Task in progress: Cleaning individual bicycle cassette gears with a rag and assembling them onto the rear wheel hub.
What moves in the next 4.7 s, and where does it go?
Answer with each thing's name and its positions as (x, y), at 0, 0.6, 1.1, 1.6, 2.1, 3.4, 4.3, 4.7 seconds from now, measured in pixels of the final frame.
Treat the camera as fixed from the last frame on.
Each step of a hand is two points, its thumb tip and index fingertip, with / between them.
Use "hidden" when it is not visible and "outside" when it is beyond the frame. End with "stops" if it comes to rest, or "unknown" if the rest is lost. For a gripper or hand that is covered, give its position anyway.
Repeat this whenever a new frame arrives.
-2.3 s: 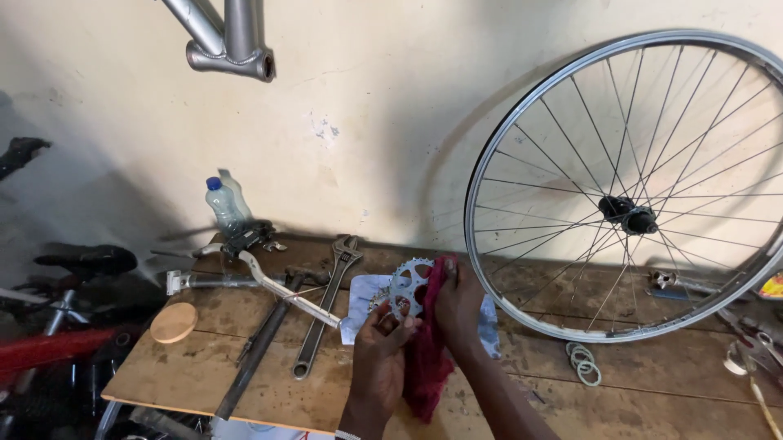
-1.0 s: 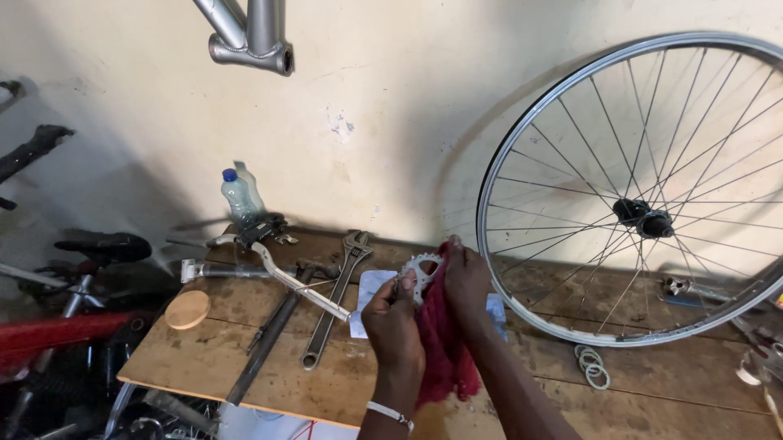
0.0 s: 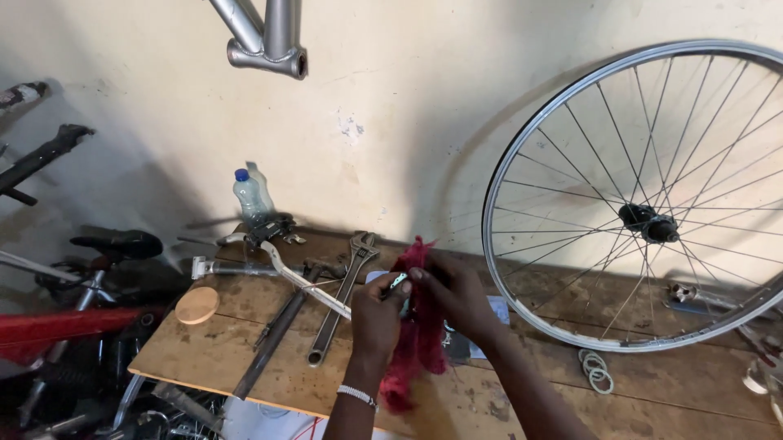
large silver cassette sprocket: (401, 286) (411, 297) (409, 284) (428, 294) (416, 304) (457, 303) (513, 379) (500, 370)
red rag: (416, 324) (426, 351) (432, 338) (442, 354) (439, 327) (480, 335) (521, 341) (517, 350)
left hand: (410, 284)/(408, 271) (423, 289)/(420, 284) (416, 292)/(402, 267) (422, 288)/(423, 308) (426, 263)/(432, 255) (473, 309)/(455, 323) (524, 342)/(516, 346) (495, 236)/(487, 251)
right hand: (414, 271)/(414, 275) (415, 271)/(414, 271) (415, 282)/(419, 279) (461, 246)/(454, 268) (439, 269)/(426, 267) (511, 267)/(504, 304) (573, 353)/(577, 372) (752, 322)/(728, 334)

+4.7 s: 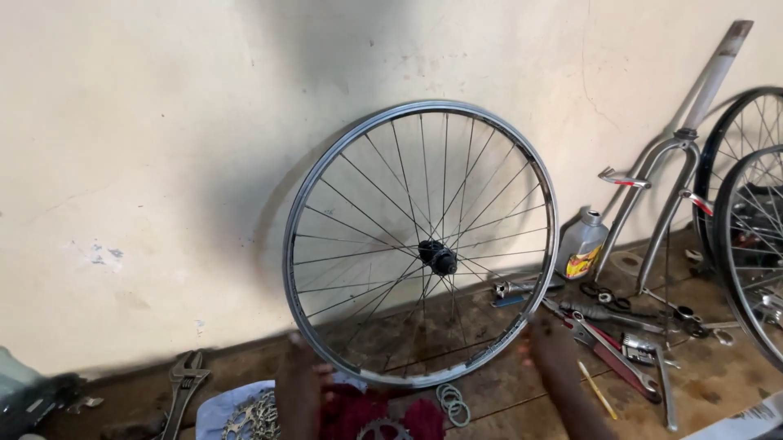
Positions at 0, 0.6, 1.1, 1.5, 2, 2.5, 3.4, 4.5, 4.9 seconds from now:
large silver cassette sprocket: (384, 434) (384, 434) (384, 434) (384, 434) (384, 434) outside outside (364, 378) (402, 339)
silver rear wheel with black hub: (432, 252) (459, 256) (522, 369) (520, 392) (471, 258) (444, 240) (440, 232) stops
left hand: (290, 334)/(303, 340) (316, 319)/(334, 333) (314, 371)/(321, 376) (309, 377)/(317, 372) (313, 244)/(306, 226) (313, 229)/(302, 221) outside (334, 409)/(348, 403) (370, 371)/(387, 346)
right hand: (533, 316)/(524, 331) (605, 209)/(570, 252) (690, 284)/(647, 289) (721, 352)/(693, 338) (618, 232)/(617, 217) (566, 212)/(564, 198) (427, 432)/(430, 426) (408, 383)/(396, 398) (446, 376)/(436, 378)

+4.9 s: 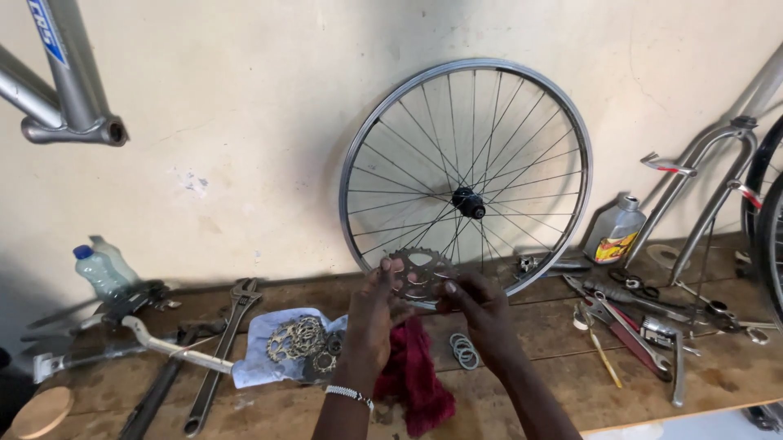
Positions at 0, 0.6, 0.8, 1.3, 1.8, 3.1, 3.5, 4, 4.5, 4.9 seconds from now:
large silver cassette sprocket: (420, 276) (456, 257) (465, 250) (475, 230) (474, 215) (477, 215) (479, 212) (479, 216) (459, 219) (420, 231)
left hand: (385, 263)/(402, 262) (443, 224)/(435, 203) (452, 218)/(449, 203) (473, 222)/(467, 209) (466, 204)/(456, 192) (466, 194)/(458, 187) (473, 195)/(467, 185) (470, 204)/(465, 196) (442, 206)/(439, 202) (410, 222)/(403, 219)
right hand: (448, 287)/(440, 289) (494, 250)/(484, 243) (503, 240)/(492, 235) (516, 222)/(509, 218) (512, 211)/(506, 208) (515, 209)/(508, 204) (513, 209)/(509, 208) (518, 201)/(512, 198) (500, 208)/(495, 207) (474, 209)/(484, 198)

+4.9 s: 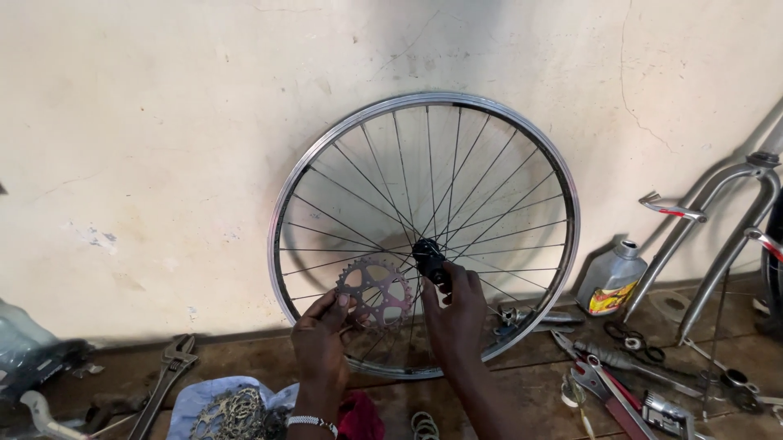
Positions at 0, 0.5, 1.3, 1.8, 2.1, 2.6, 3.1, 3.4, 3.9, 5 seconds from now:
large silver cassette sprocket: (373, 292) (382, 291) (384, 308) (379, 304) (382, 305) (382, 305) (438, 275) stops
left hand: (346, 298)/(341, 289) (351, 300)/(347, 291) (355, 312)/(356, 304) (352, 308)/(354, 303) (353, 309)/(355, 305) (355, 309)/(355, 304) (412, 273)/(406, 264) (421, 269)/(411, 254) (415, 272)/(407, 262) (418, 270)/(413, 258)
right hand: (427, 280)/(442, 263) (426, 279)/(441, 266) (424, 274)/(449, 268) (425, 276)/(444, 267) (419, 276)/(451, 264) (424, 273)/(447, 263) (473, 273)/(471, 267) (477, 277)/(476, 274) (472, 275)/(471, 270) (470, 274)/(466, 276)

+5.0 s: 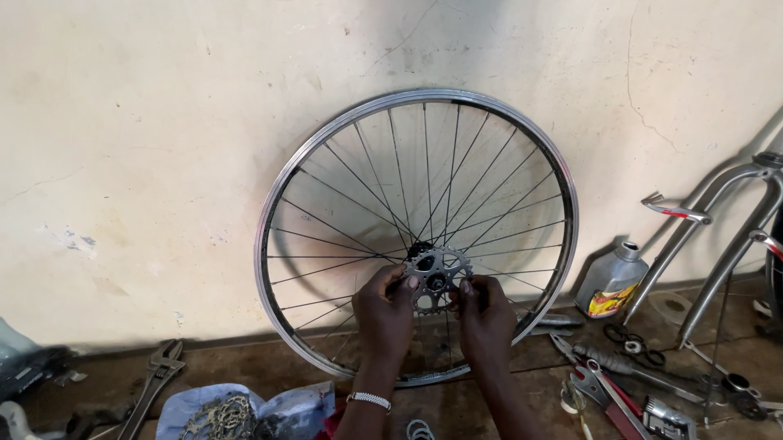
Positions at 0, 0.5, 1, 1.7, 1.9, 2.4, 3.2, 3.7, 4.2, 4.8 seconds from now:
thin grey spacer ring: hidden hidden hidden hidden hidden outside (420, 310) (430, 276) stops
left hand: (411, 279)/(406, 266) (404, 282)/(400, 271) (398, 277)/(385, 266) (369, 355)/(371, 357) (331, 394)/(335, 395) outside (399, 311)/(408, 304) (414, 283)/(415, 272) (417, 285)/(421, 267) (420, 285)/(418, 274)
right hand: (467, 283)/(462, 284) (472, 282)/(467, 279) (467, 276)/(466, 271) (415, 348)/(414, 354) (388, 395)/(392, 394) outside (438, 313)/(435, 302) (445, 276)/(443, 266) stops

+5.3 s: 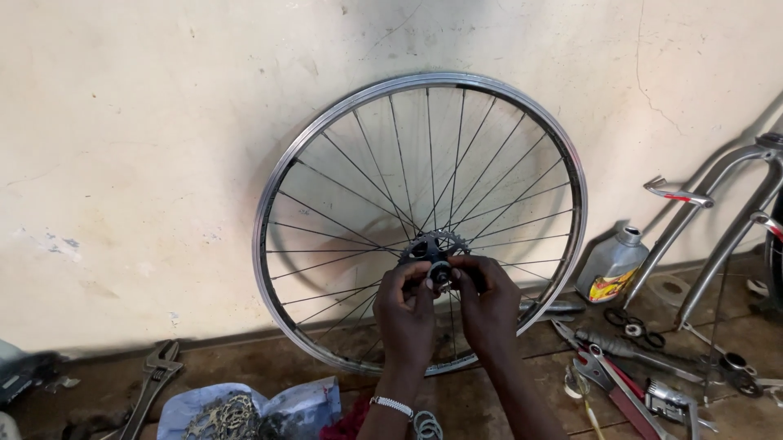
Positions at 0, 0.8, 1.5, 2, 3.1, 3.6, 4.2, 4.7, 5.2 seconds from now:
red rag: (349, 420) (349, 420) (349, 420) (349, 420) outside outside outside outside outside
medium silver cassette sprocket: (212, 422) (212, 422) (212, 422) (212, 422) (207, 430) outside (211, 429) (197, 418) (203, 404)
left hand: (428, 282)/(427, 264) (414, 268)/(412, 267) (309, 395)/(311, 400) outside/(174, 428) (167, 413)/(172, 409) outside/(228, 438) (194, 420)/(200, 411) (152, 433)/(157, 419) (155, 421)/(159, 403)
right hand: (457, 272)/(452, 262) (457, 263)/(462, 260) (354, 370)/(352, 389) outside outside (276, 401)/(282, 429) (203, 413)/(199, 439) (232, 388)/(228, 388) (232, 372)/(206, 382)

